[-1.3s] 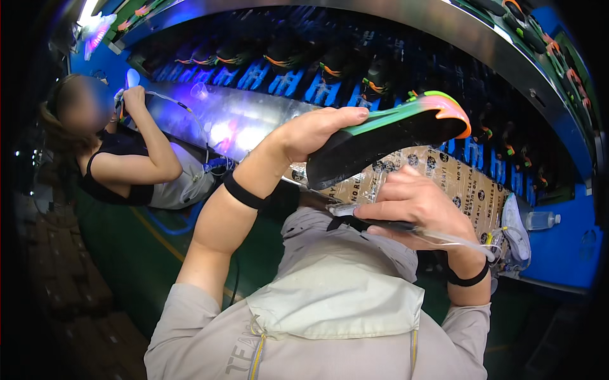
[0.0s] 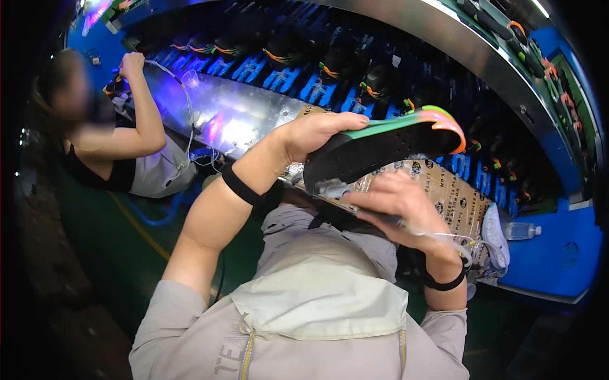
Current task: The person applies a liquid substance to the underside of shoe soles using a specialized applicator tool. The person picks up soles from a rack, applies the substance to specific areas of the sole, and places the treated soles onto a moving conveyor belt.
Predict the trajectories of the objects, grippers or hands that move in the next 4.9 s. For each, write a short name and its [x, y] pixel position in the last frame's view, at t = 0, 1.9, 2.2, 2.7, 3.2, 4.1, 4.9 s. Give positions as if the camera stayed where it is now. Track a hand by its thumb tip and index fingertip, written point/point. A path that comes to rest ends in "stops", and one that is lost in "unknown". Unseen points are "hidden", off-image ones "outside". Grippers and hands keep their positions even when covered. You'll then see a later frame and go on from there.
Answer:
applicator brush with black handle and feed tube: [373, 209] [360, 209] [358, 179] [400, 165] [396, 174] [392, 176] [390, 176]
black shoe sole with orange and green trim: [383, 148] [330, 163] [333, 161] [273, 128] outside outside outside
left hand: [357, 121]/[376, 135] [302, 144]/[339, 154] [301, 144]/[337, 153] [249, 135]/[285, 127] outside outside outside
right hand: [360, 217]/[351, 199] [340, 213]/[335, 196] [347, 191]/[347, 170] [393, 168]/[396, 153] [394, 176]/[397, 163] [388, 178]/[391, 167] [384, 176]/[388, 164]

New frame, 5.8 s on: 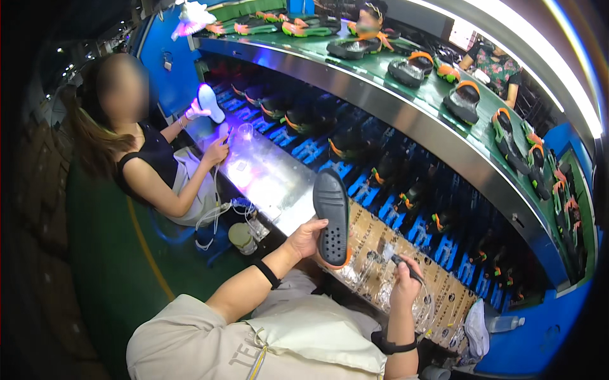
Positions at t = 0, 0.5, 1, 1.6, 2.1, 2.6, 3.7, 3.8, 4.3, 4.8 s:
applicator brush with black handle and feed tube: [404, 265] [375, 241] [372, 236] [381, 248] [360, 249] [354, 255] [365, 253] [362, 255] [359, 259] [387, 252]
black shoe sole with orange and green trim: [332, 218] [344, 247] [346, 255] [348, 245] [349, 252] [337, 226] [380, 202] [384, 203] [372, 212] [297, 222]
left hand: [322, 215]/[342, 212] [318, 222]/[354, 231] [328, 231]/[358, 238] [323, 219]/[360, 229] [323, 220]/[359, 228] [309, 194]/[349, 207] [373, 161]/[394, 181] [384, 167]/[396, 191] [397, 189]/[378, 209] [268, 202]/[302, 221]
right hand: [399, 264]/[399, 258] [366, 239]/[366, 229] [363, 233]/[367, 222] [368, 251]/[370, 240] [354, 252]/[356, 241] [339, 262]/[341, 250] [351, 267]/[347, 250] [351, 264]/[347, 247] [353, 266]/[348, 251] [381, 251]/[382, 243]

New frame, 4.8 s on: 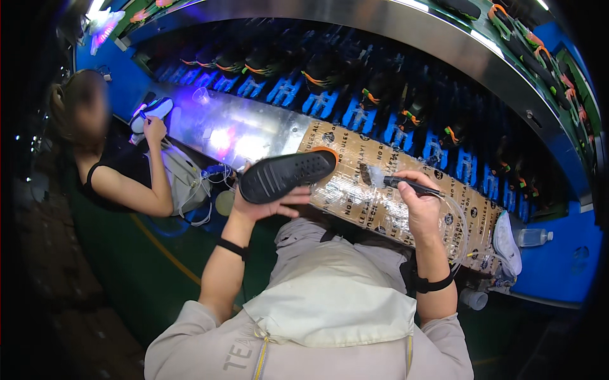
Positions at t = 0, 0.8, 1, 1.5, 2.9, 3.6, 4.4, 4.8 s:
applicator brush with black handle and feed tube: [403, 183] [355, 171] [340, 228] [336, 176] [323, 226] [341, 211] [355, 217] [358, 231]
black shoe sole with orange and green trim: [287, 175] [337, 184] [328, 175] [319, 176] [287, 134] [294, 106] [366, 143] [355, 148]
left hand: [251, 161]/[296, 169] [312, 182]/[345, 181] [307, 178]/[340, 175] [293, 176]/[332, 166] [262, 149]/[317, 138] [250, 113]/[327, 114] [338, 119]/[357, 135] [331, 119]/[348, 136]
right hand: [396, 184]/[395, 173] [348, 167]/[350, 157] [334, 227]/[332, 217] [325, 180]/[323, 162] [317, 225]/[305, 212] [335, 234]/[322, 216] [346, 235]/[330, 218] [349, 227]/[336, 212]

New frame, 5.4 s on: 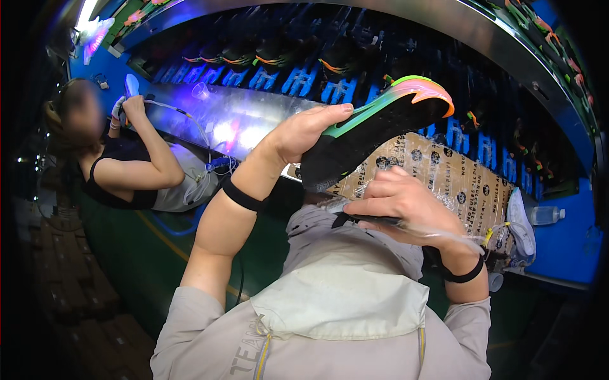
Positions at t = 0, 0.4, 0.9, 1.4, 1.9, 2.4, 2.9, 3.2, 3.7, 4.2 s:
applicator brush with black handle and feed tube: [373, 218] [432, 115] [391, 160] [424, 164] [410, 173] [406, 175] [406, 175] [404, 172] [419, 164] [392, 152]
black shoe sole with orange and green trim: [373, 129] [352, 146] [315, 131] outside outside outside stops
black shoe sole with orange and green trim: hidden hidden hidden outside outside outside outside outside [212, 45] [309, 137]
left hand: [345, 107]/[365, 118] [322, 127]/[360, 136] [283, 127]/[326, 124] outside outside outside outside outside [234, 48]/[241, 46] [297, 143]/[324, 129]
right hand: [366, 217]/[351, 205] [414, 122]/[412, 107] [382, 173]/[378, 149] [420, 168]/[422, 155] [405, 176]/[408, 163] [401, 178]/[403, 166] [401, 178]/[403, 166] [401, 175]/[402, 163] [410, 164]/[410, 158] [385, 155]/[383, 145]

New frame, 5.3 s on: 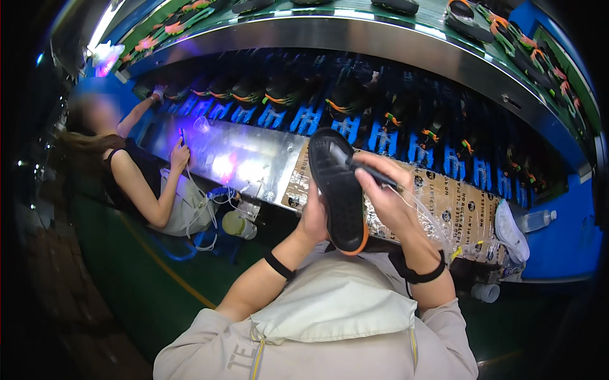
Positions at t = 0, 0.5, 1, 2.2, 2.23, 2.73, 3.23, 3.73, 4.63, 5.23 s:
applicator brush with black handle and feed tube: [373, 172] [348, 198] [341, 200] [349, 205] [350, 209] [350, 196] [385, 178] [350, 184] [327, 164] [303, 185]
black shoe sole with orange and green trim: [339, 192] [333, 195] [304, 168] [316, 116] [324, 118] [366, 153] [280, 134] [296, 202] [309, 185] [301, 177]
left hand: [311, 176]/[352, 174] [305, 177]/[346, 173] [275, 155]/[318, 147] [269, 101]/[324, 96] [278, 101]/[330, 101] [375, 122]/[359, 154] [244, 132]/[287, 123] [272, 199]/[308, 202] [286, 185]/[322, 175] [280, 181]/[314, 171]
right hand: [357, 180]/[355, 165] [338, 202]/[332, 188] [328, 210]/[322, 196] [339, 206]/[330, 189] [340, 212]/[328, 196] [342, 210]/[329, 192] [376, 184]/[373, 171] [345, 185]/[342, 180] [317, 170]/[318, 158] [298, 186]/[291, 169]

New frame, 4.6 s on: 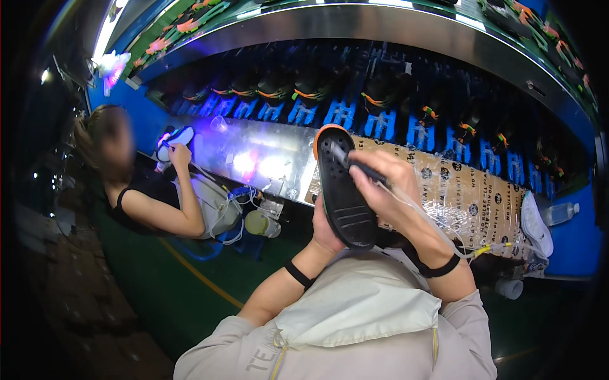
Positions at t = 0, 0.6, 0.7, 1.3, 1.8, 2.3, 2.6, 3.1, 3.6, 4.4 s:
applicator brush with black handle and feed tube: [364, 168] [340, 193] [350, 171] [341, 199] [344, 222] [329, 226] [335, 236] [351, 231] [371, 218] [386, 186]
black shoe sole with orange and green trim: [344, 188] [334, 181] [333, 181] [313, 168] [289, 151] [284, 147] [279, 144] [289, 125] [366, 136] [361, 167]
left hand: [318, 188]/[355, 176] [311, 185]/[346, 171] [310, 184]/[345, 169] [288, 181]/[321, 165] [264, 169]/[316, 152] [258, 163]/[317, 145] [249, 164]/[310, 141] [248, 143]/[323, 129] [322, 123]/[357, 132] [328, 153]/[354, 156]
right hand: [354, 176]/[353, 162] [334, 194]/[326, 178] [338, 183]/[333, 168] [332, 214]/[323, 201] [339, 229]/[331, 216] [326, 235]/[312, 219] [332, 244]/[315, 227] [347, 247]/[332, 229] [362, 233]/[347, 216] [380, 198]/[373, 181]

